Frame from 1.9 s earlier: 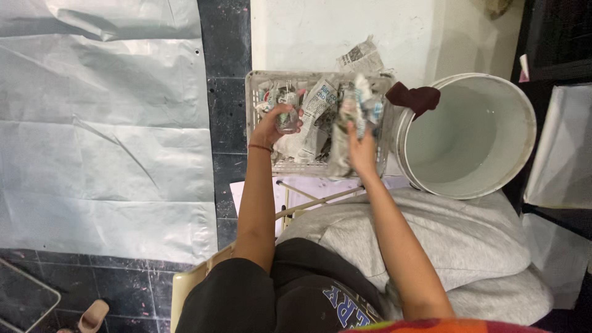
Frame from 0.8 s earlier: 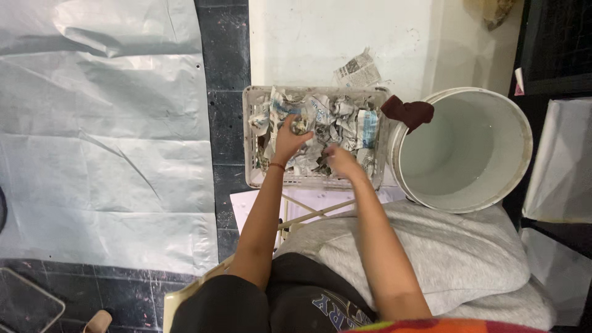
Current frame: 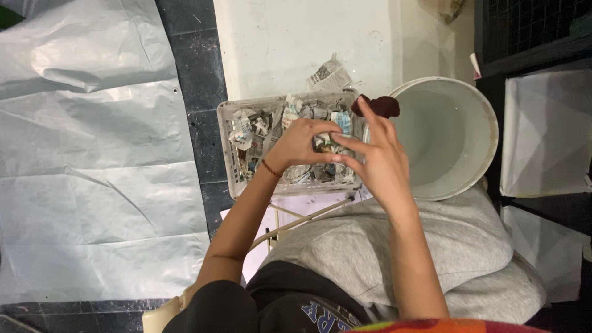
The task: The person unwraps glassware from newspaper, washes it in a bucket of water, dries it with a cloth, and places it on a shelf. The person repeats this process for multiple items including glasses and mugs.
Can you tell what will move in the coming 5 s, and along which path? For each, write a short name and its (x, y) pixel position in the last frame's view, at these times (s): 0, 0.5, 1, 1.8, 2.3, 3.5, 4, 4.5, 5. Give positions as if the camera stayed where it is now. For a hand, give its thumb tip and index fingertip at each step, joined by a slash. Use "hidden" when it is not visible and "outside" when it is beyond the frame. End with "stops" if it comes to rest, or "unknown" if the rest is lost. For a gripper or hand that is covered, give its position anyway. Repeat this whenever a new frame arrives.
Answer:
clear drinking glass: (324, 142) (250, 96) (257, 129) (262, 138) (370, 140) (397, 142) (400, 153) (385, 153) (386, 148)
crumpled newspaper wad: (325, 142) (304, 127) (300, 132) hidden hidden hidden hidden hidden hidden
left hand: (341, 161)/(338, 137) (246, 88)/(261, 98) (265, 114)/(259, 123) (273, 129)/(264, 135) (367, 118)/(381, 123) (405, 119)/(399, 126) (411, 144)/(394, 127) (383, 147)/(382, 144) (379, 149)/(378, 143)
right hand: (339, 160)/(337, 138) (317, 133)/(320, 131) (317, 147)/(319, 139) (307, 163)/(311, 161) (386, 146)/(402, 136) (405, 137)/(410, 136) (402, 139)/(397, 145) (397, 153)/(399, 146) (399, 148)/(402, 145)

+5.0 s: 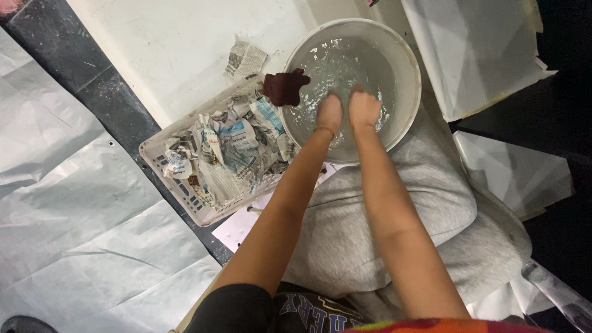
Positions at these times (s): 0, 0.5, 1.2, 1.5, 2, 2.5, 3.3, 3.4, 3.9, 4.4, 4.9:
clear drinking glass: (344, 102) (341, 96) (342, 92) (336, 86) (338, 95) (338, 93) (336, 90) (334, 88) (368, 99) (366, 123) (365, 142)
maroon cloth: (285, 88) (285, 88) (285, 88) (285, 88) (285, 88) (285, 88) (285, 88) (285, 88) (285, 88) (290, 80) (333, 121)
left hand: (337, 105)/(335, 100) (335, 102)/(335, 104) (333, 65)/(347, 74) (326, 70)/(336, 73) (331, 73)/(340, 77) (334, 77)/(343, 83) (334, 69)/(339, 71) (341, 72)/(337, 75) (367, 98)/(355, 91) (316, 89)/(312, 75) (358, 70)/(365, 60)
right hand: (355, 97)/(359, 91) (355, 96)/(356, 93) (348, 99)/(355, 94) (344, 110)/(351, 90) (340, 111)/(328, 89) (341, 119)/(329, 92) (338, 99)/(339, 89) (351, 88)/(351, 88) (372, 72)/(361, 73) (373, 96)/(363, 99) (373, 140)/(371, 94)

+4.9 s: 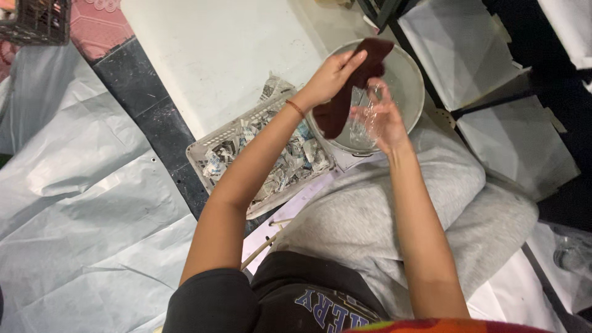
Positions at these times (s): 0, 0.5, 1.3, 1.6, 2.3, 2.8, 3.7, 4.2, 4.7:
clear drinking glass: (373, 116) (439, 94) (391, 80) (339, 109) (317, 106) (334, 138) (361, 145) (378, 149) hidden
maroon cloth: (350, 85) (381, 67) (330, 104) (350, 116) (336, 123) (333, 126) (367, 157) (359, 151) (355, 127)
left hand: (363, 56)/(366, 59) (332, 27)/(365, 15) (341, 79)/(371, 54) (323, 86)/(349, 60) (299, 84)/(316, 66) (338, 103)/(341, 77) (393, 164)/(395, 128) (359, 116)/(359, 91) (368, 98)/(362, 73)
right hand: (378, 108)/(372, 83) (423, 100)/(451, 47) (363, 92)/(421, 43) (341, 100)/(365, 47) (409, 128)/(403, 132) (352, 162)/(368, 118) (355, 162)/(383, 125) (410, 128)/(397, 113) (373, 129)/(382, 104)

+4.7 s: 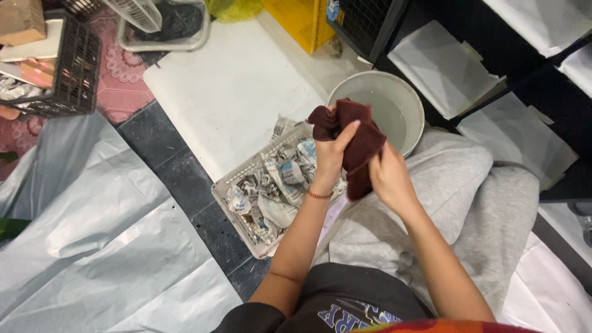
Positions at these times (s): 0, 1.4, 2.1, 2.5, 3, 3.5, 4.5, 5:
clear drinking glass: hidden (402, 145) (418, 149) (457, 157) (448, 159) (427, 163) (439, 162) (462, 163)
maroon cloth: (352, 142) (362, 121) (420, 92) (443, 140) (409, 118) (434, 105) (431, 123) (439, 139)
left hand: (359, 123)/(351, 106) (346, 98)/(371, 90) (413, 64)/(439, 59) (474, 151)/(458, 112) (396, 79)/(406, 77) (416, 73)/(436, 64) (448, 143)/(443, 90) (430, 173)/(436, 143)
right hand: (367, 148)/(371, 129) (411, 149)/(411, 129) (447, 147)/(412, 142) (491, 156)/(452, 136) (484, 159)/(443, 151) (455, 160)/(416, 150) (472, 161)/(435, 140) (486, 165)/(472, 153)

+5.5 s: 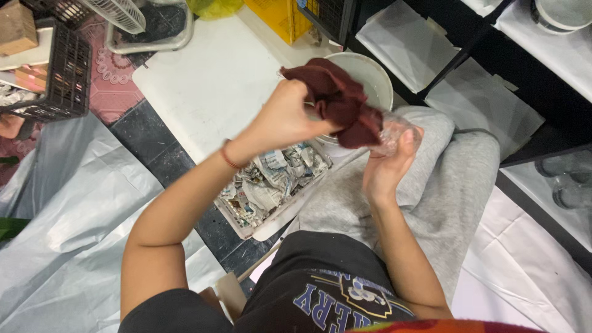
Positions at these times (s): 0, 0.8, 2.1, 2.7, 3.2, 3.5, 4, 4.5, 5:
clear drinking glass: (393, 133) (349, 130) (348, 134) (359, 117) (366, 117) (360, 118) (368, 126) (362, 139) (362, 128)
maroon cloth: (339, 100) (323, 115) (335, 128) (345, 115) (344, 108) (337, 113) (353, 122) (346, 134) (346, 126)
left hand: (345, 122)/(351, 92) (315, 128)/(319, 98) (314, 134)/(342, 113) (323, 115)/(342, 102) (301, 87)/(293, 70) (313, 98)/(303, 81) (335, 130)/(324, 83) (336, 142)/(342, 132) (343, 134)/(345, 126)
right hand: (409, 133)/(400, 129) (366, 139)/(366, 126) (345, 150)/(368, 129) (383, 121)/(377, 127) (388, 120)/(381, 138) (384, 128)/(377, 130) (374, 135)/(377, 144) (356, 157)/(371, 134) (357, 151)/(362, 106)

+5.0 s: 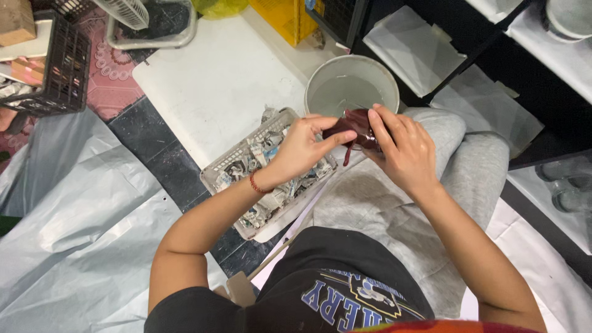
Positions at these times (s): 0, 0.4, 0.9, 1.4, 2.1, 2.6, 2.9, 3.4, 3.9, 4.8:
clear drinking glass: (370, 132) (372, 145) (375, 154) (374, 138) (362, 117) (367, 130) (389, 120) (460, 149) outside outside
maroon cloth: (354, 130) (365, 144) (369, 153) (364, 138) (359, 105) (338, 91) (333, 87) (448, 134) outside outside
left hand: (352, 137)/(354, 130) (355, 151)/(355, 141) (355, 159)/(356, 148) (351, 145)/(350, 135) (364, 70)/(355, 77) (299, 43)/(332, 44) (323, 80)/(328, 66) (399, 135)/(413, 118) outside outside
right hand: (363, 154)/(371, 110) (361, 172)/(364, 124) (364, 178)/(353, 129) (363, 166)/(356, 115) (350, 136)/(372, 99) (347, 138)/(372, 112) (363, 122)/(386, 99) (432, 153)/(455, 131) (545, 212)/outside outside

